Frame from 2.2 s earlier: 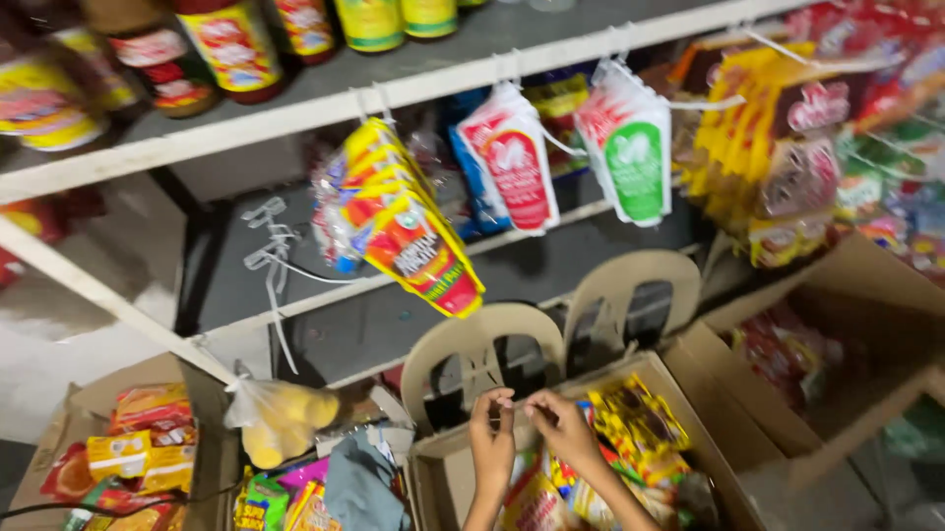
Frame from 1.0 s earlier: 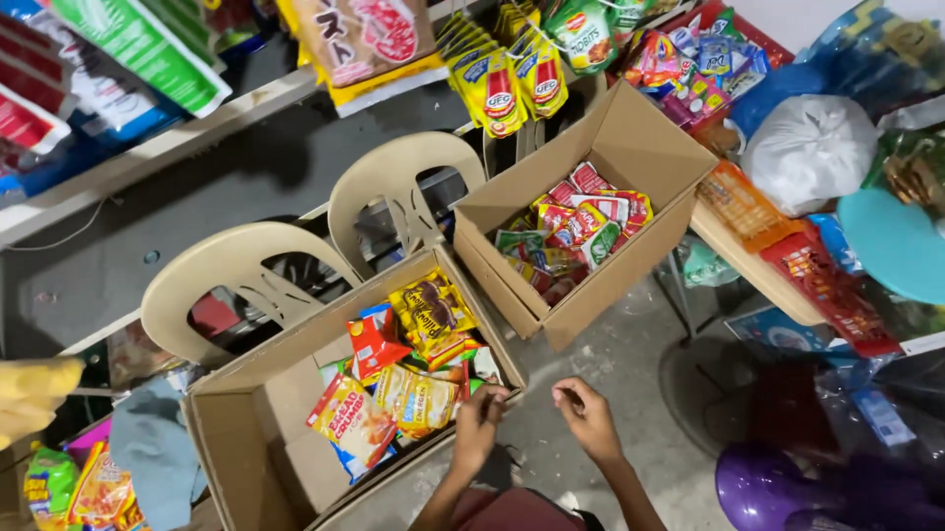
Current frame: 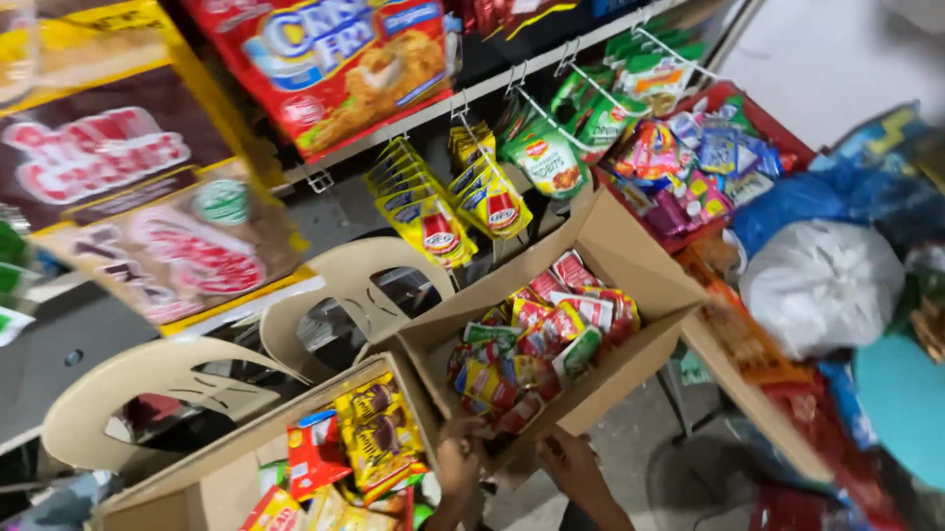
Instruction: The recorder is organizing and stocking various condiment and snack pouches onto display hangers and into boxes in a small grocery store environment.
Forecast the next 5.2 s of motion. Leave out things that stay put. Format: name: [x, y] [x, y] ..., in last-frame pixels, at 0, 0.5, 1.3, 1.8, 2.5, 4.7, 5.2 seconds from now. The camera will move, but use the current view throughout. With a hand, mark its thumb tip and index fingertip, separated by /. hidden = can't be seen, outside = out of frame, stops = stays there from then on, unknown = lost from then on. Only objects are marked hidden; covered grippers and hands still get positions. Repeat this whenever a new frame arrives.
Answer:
Mang Tomas sauce pouch: hidden [454, 373] [454, 373] [467, 364] [475, 496] hidden hidden
left hand: [474, 430]/[471, 413] [505, 416]/[491, 420] [535, 429]/[517, 433] [513, 408]/[474, 401] [503, 505]/[491, 497] unknown
right hand: [539, 436]/[541, 434] [535, 345]/[535, 343] [503, 370]/[498, 366] [467, 362]/[461, 359] [481, 384]/[471, 367] unknown

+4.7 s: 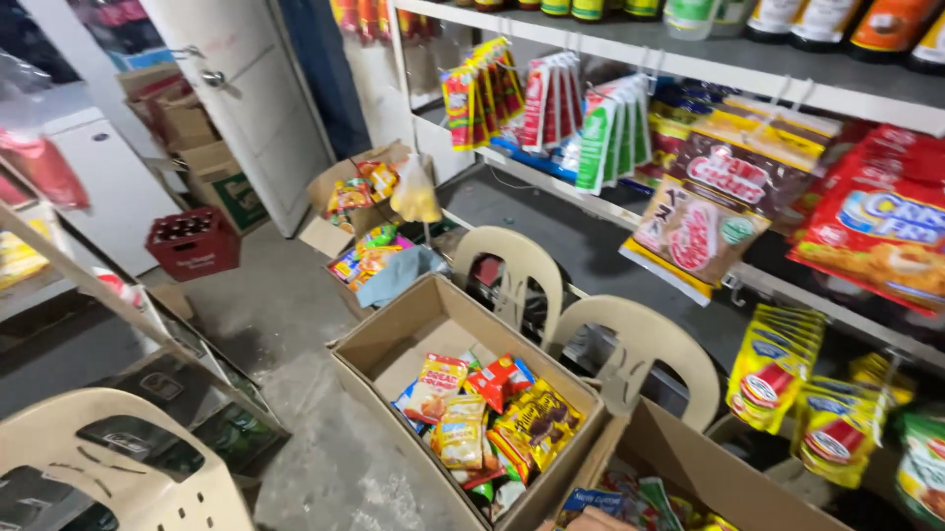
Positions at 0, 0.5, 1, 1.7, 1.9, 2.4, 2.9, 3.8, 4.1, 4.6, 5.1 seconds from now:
Mang Tomas sauce pouch: hidden hidden [422, 410] [451, 271] [454, 238] [422, 230] [420, 216] [431, 205] [432, 208] [436, 204] [437, 171]
Mang Tomas sauce pouch: hidden hidden [421, 434] [481, 265] [493, 215] [466, 139] [472, 119] [475, 114] [471, 114] [502, 109] [487, 90]

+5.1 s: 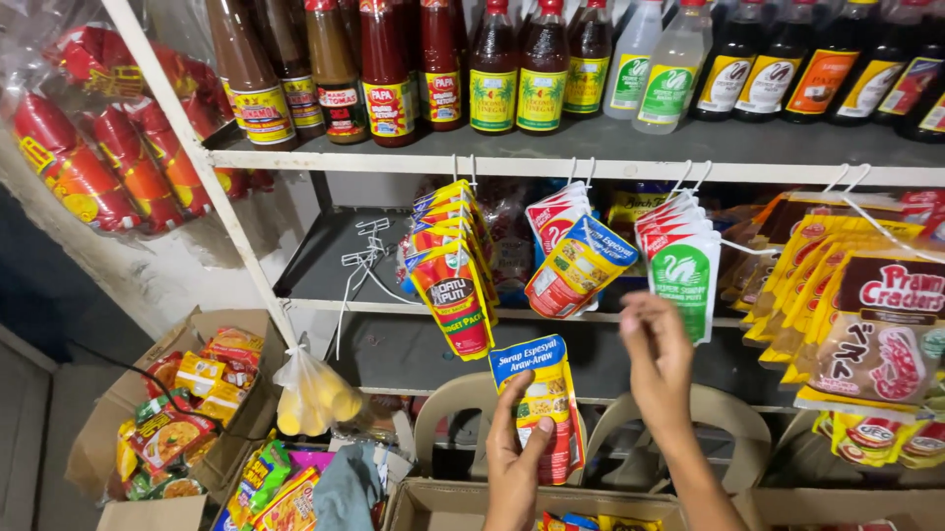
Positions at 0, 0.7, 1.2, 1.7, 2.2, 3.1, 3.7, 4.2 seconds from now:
Mang Tomas sauce pouch: [537, 407] [568, 432] [496, 402] [504, 386] [520, 381] [543, 350] [621, 426] [556, 416]
Mang Tomas sauce pouch: [579, 267] [572, 265] [600, 309] [623, 317] [612, 314] [599, 328] [613, 418] [625, 368]
left hand: [551, 418]/[528, 375] [566, 422]/[541, 372] [514, 415]/[512, 383] [549, 419]/[522, 368] [557, 411]/[538, 368] [572, 369]/[585, 377] [542, 435]/[592, 436] [535, 403]/[559, 398]
right hand: [633, 314]/[641, 295] [613, 272]/[632, 251] [628, 276]/[630, 292] [663, 262]/[637, 261] [661, 268]/[641, 255] [578, 245]/[595, 255] [634, 322]/[587, 309] [652, 320]/[658, 334]

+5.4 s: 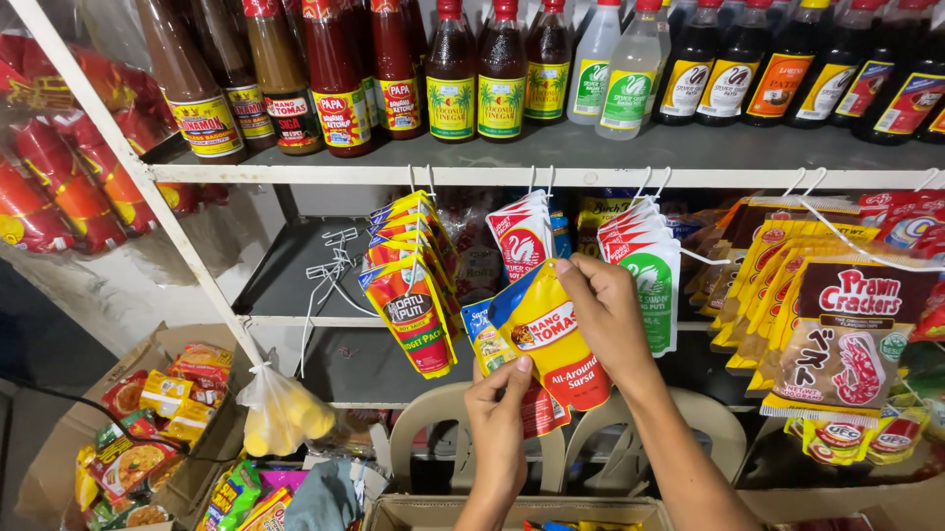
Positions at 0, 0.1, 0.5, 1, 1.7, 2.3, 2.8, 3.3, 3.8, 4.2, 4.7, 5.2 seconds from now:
Mang Tomas sauce pouch: [505, 369] [505, 368] [500, 388] [502, 386] [562, 467] [570, 412] [560, 412] [545, 355] [540, 316] [543, 286] [551, 265] [524, 228]
Mang Tomas sauce pouch: [551, 336] [551, 335] [540, 301] [537, 288] [495, 279] [495, 279] [495, 279] [495, 279] [495, 279] [495, 279] hidden hidden
left hand: [523, 362]/[536, 364] [525, 365]/[537, 364] [511, 389]/[496, 371] [515, 388]/[487, 366] [535, 445]/[551, 441] [566, 415]/[553, 382] [533, 346]/[535, 350] [522, 292]/[525, 298] [522, 258]/[525, 264] [527, 251]/[526, 255] [551, 315]/[553, 305] [588, 505]/[586, 524]
right hand: [559, 265]/[574, 301] [554, 263]/[571, 298] [552, 251]/[568, 276] [556, 241]/[559, 258] [584, 436]/[580, 422] [586, 375]/[594, 364] [570, 348]/[570, 357] [558, 285]/[551, 293] [553, 253]/[549, 267] [559, 239]/[554, 247] [577, 316]/[577, 306] [591, 508]/[584, 515]

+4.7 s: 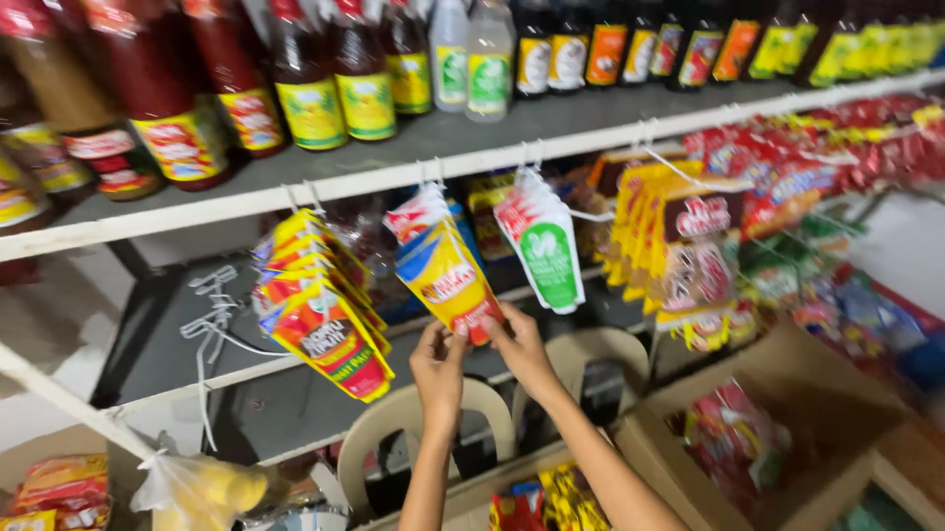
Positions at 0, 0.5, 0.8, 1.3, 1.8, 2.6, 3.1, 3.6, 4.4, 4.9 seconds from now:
Mang Tomas sauce pouch: [449, 280] [400, 275] stops
Mang Tomas sauce pouch: hidden hidden hidden hidden hidden hidden hidden hidden [710, 469] [719, 517]
red and yellow Datu Puti pouch: hidden hidden hidden hidden hidden [693, 476] [693, 476] [708, 430] [721, 398] [721, 398]
left hand: [462, 327]/[460, 318] [549, 484]/[553, 503] outside outside outside [695, 491]/[690, 479] [724, 478]/[717, 461] [724, 472]/[718, 458] [713, 459]/[708, 454] [721, 513]/[703, 504]
right hand: [483, 319]/[479, 312] [550, 488]/[547, 499] outside outside outside/[847, 526] outside [681, 515]/[663, 497] [714, 458]/[696, 444] [731, 460]/[731, 468] [710, 461]/[702, 461]

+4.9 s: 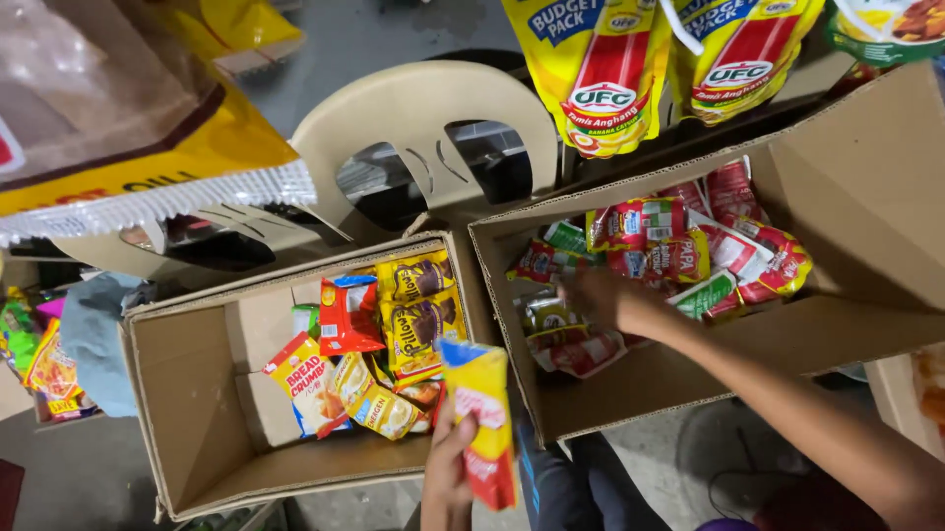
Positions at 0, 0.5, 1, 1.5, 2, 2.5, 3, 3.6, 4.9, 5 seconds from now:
Mang Tomas sauce pouch: [480, 420] [491, 441] [470, 435] [501, 453] outside outside outside outside outside outside
red and yellow Datu Puti pouch: [636, 223] [636, 223] [634, 216] [631, 281] hidden hidden hidden hidden hidden hidden
left hand: [477, 423]/[484, 388] [480, 441]/[481, 411] [461, 434]/[465, 409] [494, 451]/[460, 417] outside outside outside outside outside outside
right hand: [570, 303]/[567, 295] [546, 320]/[547, 328] [604, 256]/[609, 236] [640, 244]/[636, 228] outside outside outside outside outside outside

